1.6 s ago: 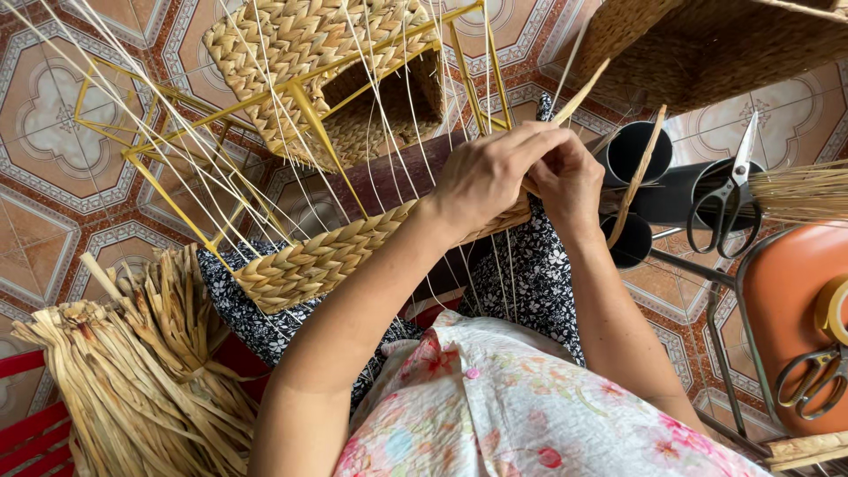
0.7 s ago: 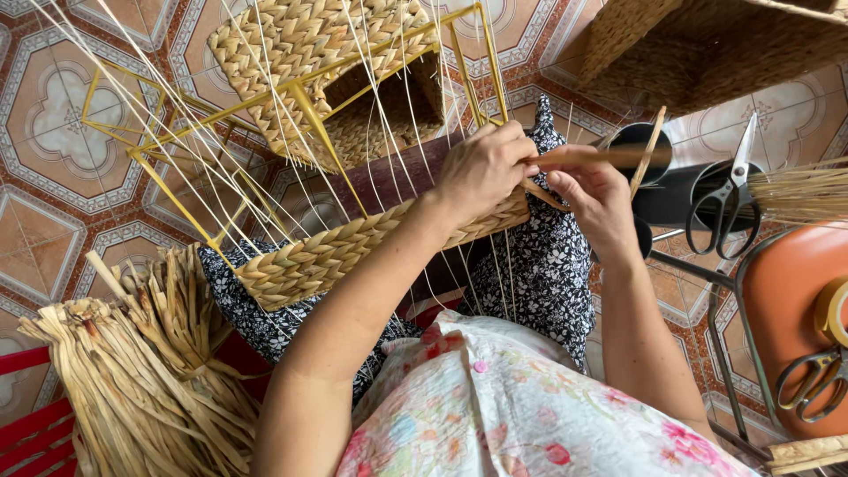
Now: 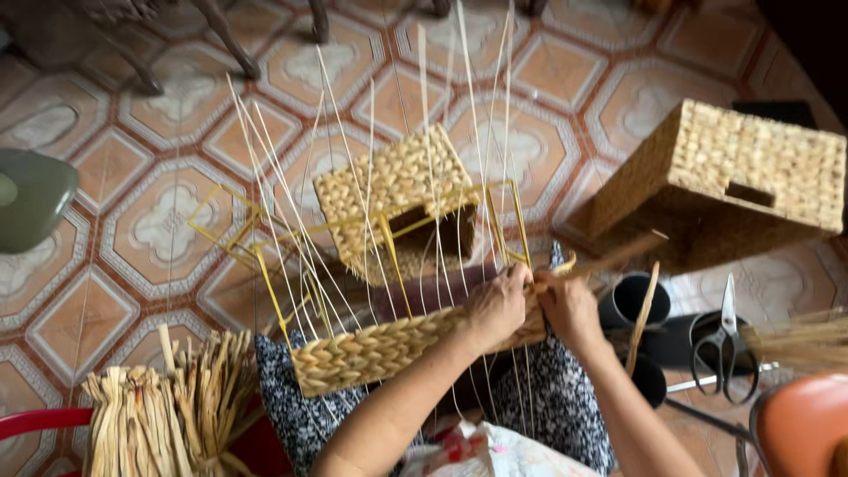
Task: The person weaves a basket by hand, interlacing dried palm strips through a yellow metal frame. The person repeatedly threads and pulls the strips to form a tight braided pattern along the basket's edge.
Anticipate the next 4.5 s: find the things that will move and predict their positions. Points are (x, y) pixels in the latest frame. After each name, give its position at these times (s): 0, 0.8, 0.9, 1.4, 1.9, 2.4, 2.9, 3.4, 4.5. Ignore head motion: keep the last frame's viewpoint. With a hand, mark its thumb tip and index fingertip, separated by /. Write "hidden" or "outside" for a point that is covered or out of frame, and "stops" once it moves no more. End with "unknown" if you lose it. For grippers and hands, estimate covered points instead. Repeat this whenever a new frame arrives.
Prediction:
dried palm strip: (596, 262) (567, 305) (527, 311) (495, 305) (493, 347) (437, 292) (467, 389) (453, 275) (452, 267)
left hand: (517, 281)/(522, 277) (496, 310)/(501, 290) (495, 319)/(502, 314) (487, 353)/(500, 340) (515, 294)/(518, 285) (490, 298)/(489, 289) (495, 313)/(495, 311) (502, 276)/(508, 268) (481, 314)/(488, 288)
right hand: (540, 288)/(539, 278) (530, 299)/(525, 282) (528, 302)/(520, 280) (526, 297)/(520, 286) (530, 289)/(533, 283) (527, 292)/(522, 284) (536, 287)/(531, 273) (519, 282)/(519, 274) (528, 267)/(527, 264)

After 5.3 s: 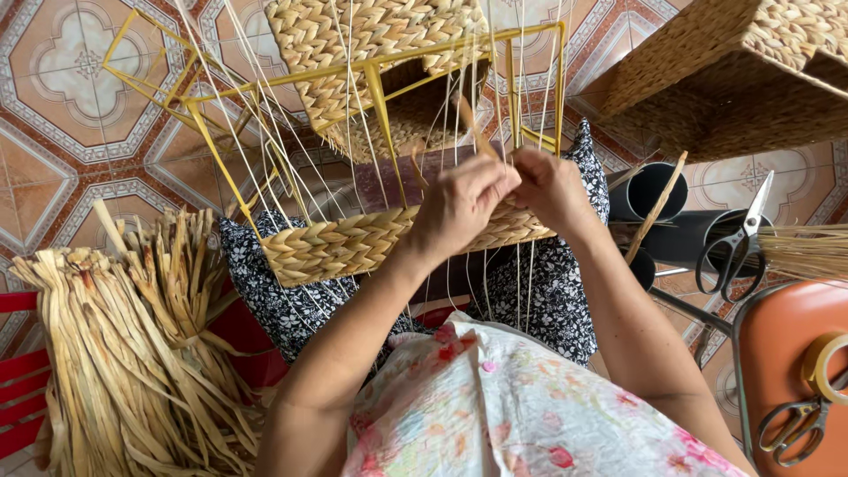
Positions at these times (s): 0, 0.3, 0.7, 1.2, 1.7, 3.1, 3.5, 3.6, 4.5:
partly woven basket on yellow metal frame: (395, 201) (396, 203) (397, 202) (396, 199) (391, 204) (415, 223) (426, 214) stops
large black-handled scissors: (741, 240) (741, 240) (741, 240) (741, 240) (741, 240) (742, 263) (754, 256) (750, 252) (637, 215)
dried palm strip: (480, 139) (468, 198) (475, 195) (465, 188) (485, 137) (448, 240) stops
left hand: (515, 178)/(515, 175) (457, 208)/(446, 197) (477, 230)/(452, 206) (458, 195)/(446, 186) (485, 150)/(477, 152) (350, 243)/(344, 234) (300, 260)/(295, 254) (299, 259)/(295, 249) (300, 269)/(292, 254)
right hand: (515, 174)/(508, 173) (505, 180)/(504, 175) (510, 169)/(511, 152) (484, 186)/(482, 176) (493, 171)/(495, 172) (729, 280)/(750, 275) (728, 274)/(760, 271) (729, 267)/(761, 260) (616, 230)/(630, 199)

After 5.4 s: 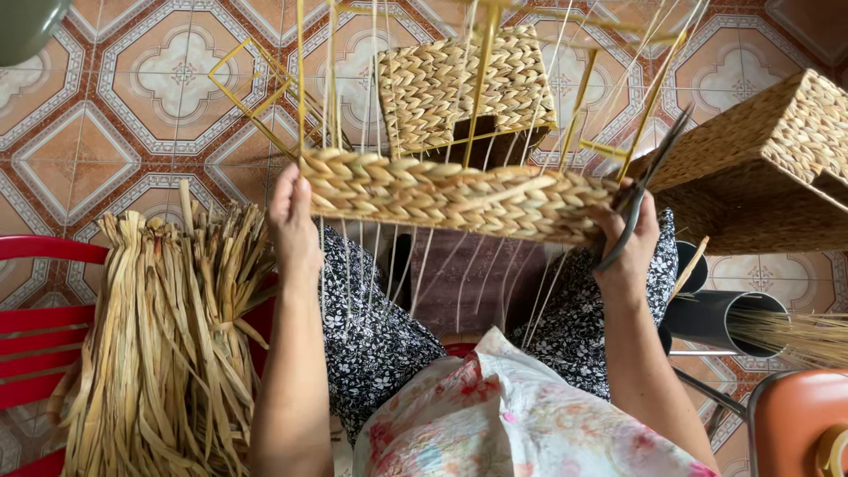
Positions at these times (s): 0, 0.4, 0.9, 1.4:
partly woven basket on yellow metal frame: (464, 159) (476, 176) (483, 196) (471, 197)
large black-handled scissors: (641, 189) (643, 163) (628, 205) (538, 231)
left hand: (300, 179)/(307, 160) (340, 227)/(345, 210) (358, 246)/(333, 224) (364, 271)/(344, 245)
right hand: (598, 209)/(619, 186) (614, 184)/(633, 158) (606, 208)/(628, 197) (541, 229)/(562, 209)

